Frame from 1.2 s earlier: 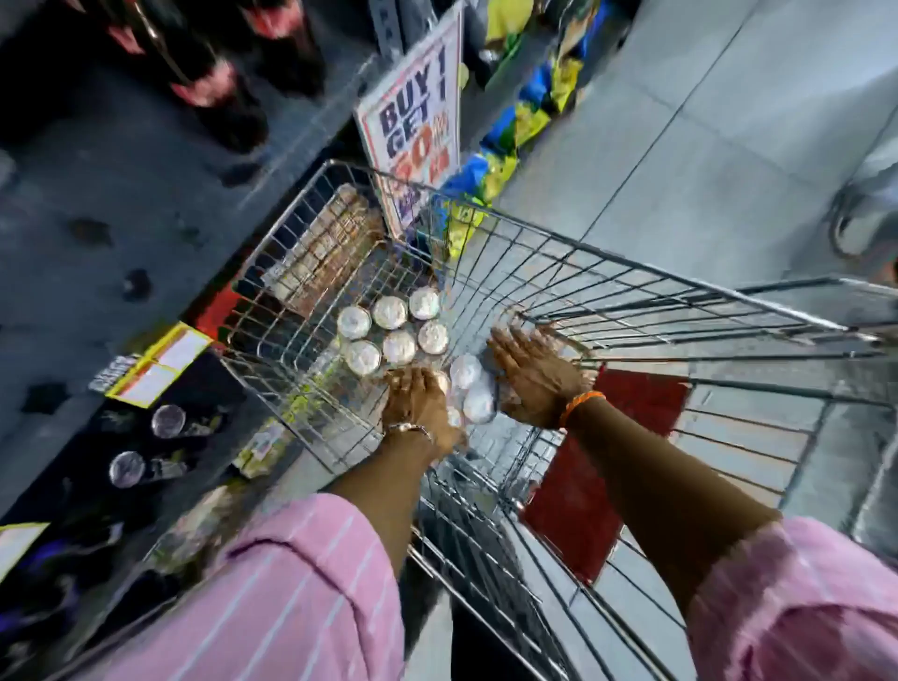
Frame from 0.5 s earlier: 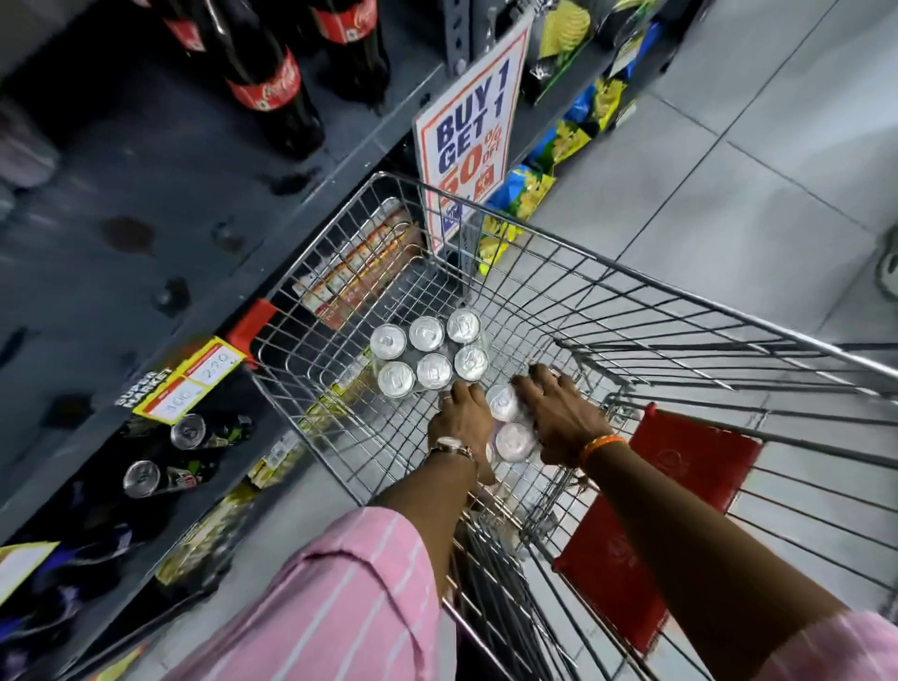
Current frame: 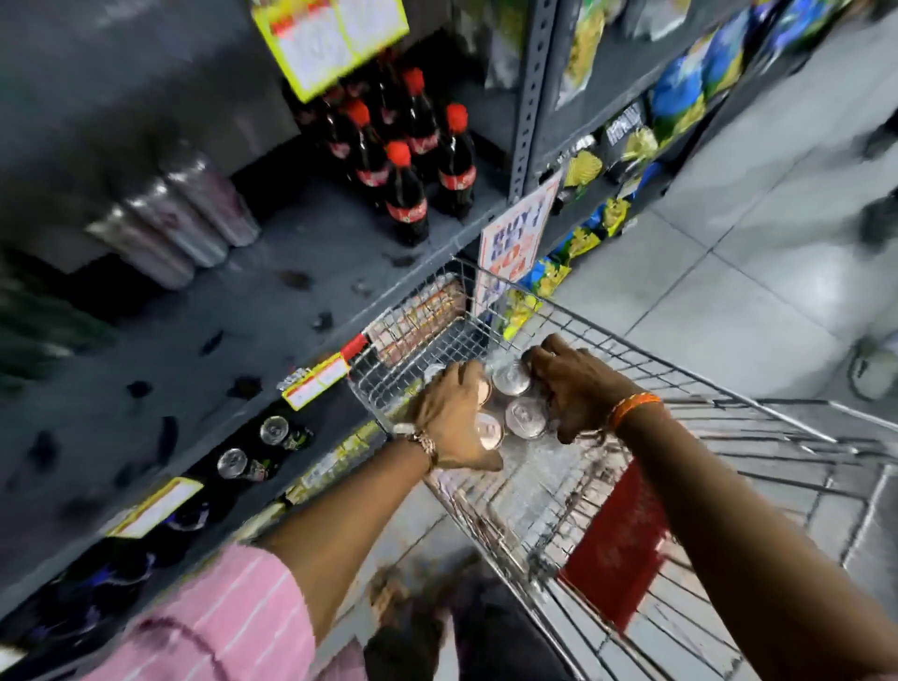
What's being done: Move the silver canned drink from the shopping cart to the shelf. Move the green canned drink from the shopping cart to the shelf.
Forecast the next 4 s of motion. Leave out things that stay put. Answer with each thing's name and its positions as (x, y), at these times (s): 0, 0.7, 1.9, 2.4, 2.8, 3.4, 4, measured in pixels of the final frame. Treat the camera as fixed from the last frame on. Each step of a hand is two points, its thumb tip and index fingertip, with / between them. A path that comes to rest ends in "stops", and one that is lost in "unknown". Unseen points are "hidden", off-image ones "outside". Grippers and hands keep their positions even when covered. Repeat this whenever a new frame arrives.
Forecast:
silver six-pack of cans: (505, 410) (269, 299) (245, 288) stops
green six-pack of cans: (434, 374) (434, 374) (434, 374) (471, 393) (471, 393) (465, 368) (136, 458)
left hand: (502, 466)/(478, 373) (250, 352)/(193, 248) (345, 337)/(328, 291) unknown
right hand: (564, 437)/(532, 365) (329, 316)/(267, 219) (447, 317)/(446, 249) (493, 423)/(499, 366) (493, 416)/(488, 358) (511, 409)/(482, 317) (181, 489)/(104, 384)

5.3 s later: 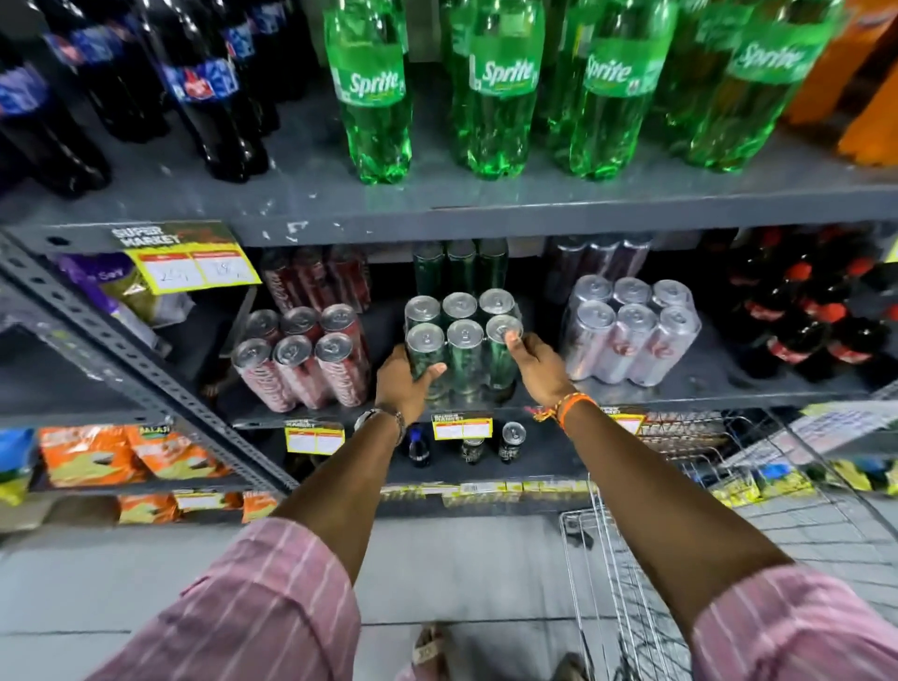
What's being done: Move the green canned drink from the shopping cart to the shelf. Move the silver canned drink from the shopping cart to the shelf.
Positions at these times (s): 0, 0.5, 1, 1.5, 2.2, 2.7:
left hand: (443, 363)/(416, 353) (439, 365)/(414, 354) (453, 384)/(407, 354) (598, 321)/(581, 333) (607, 336)/(580, 345) (606, 337)/(581, 344)
right hand: (507, 333)/(507, 354) (510, 339)/(511, 356) (564, 346)/(570, 337) (696, 322)/(681, 331) stops

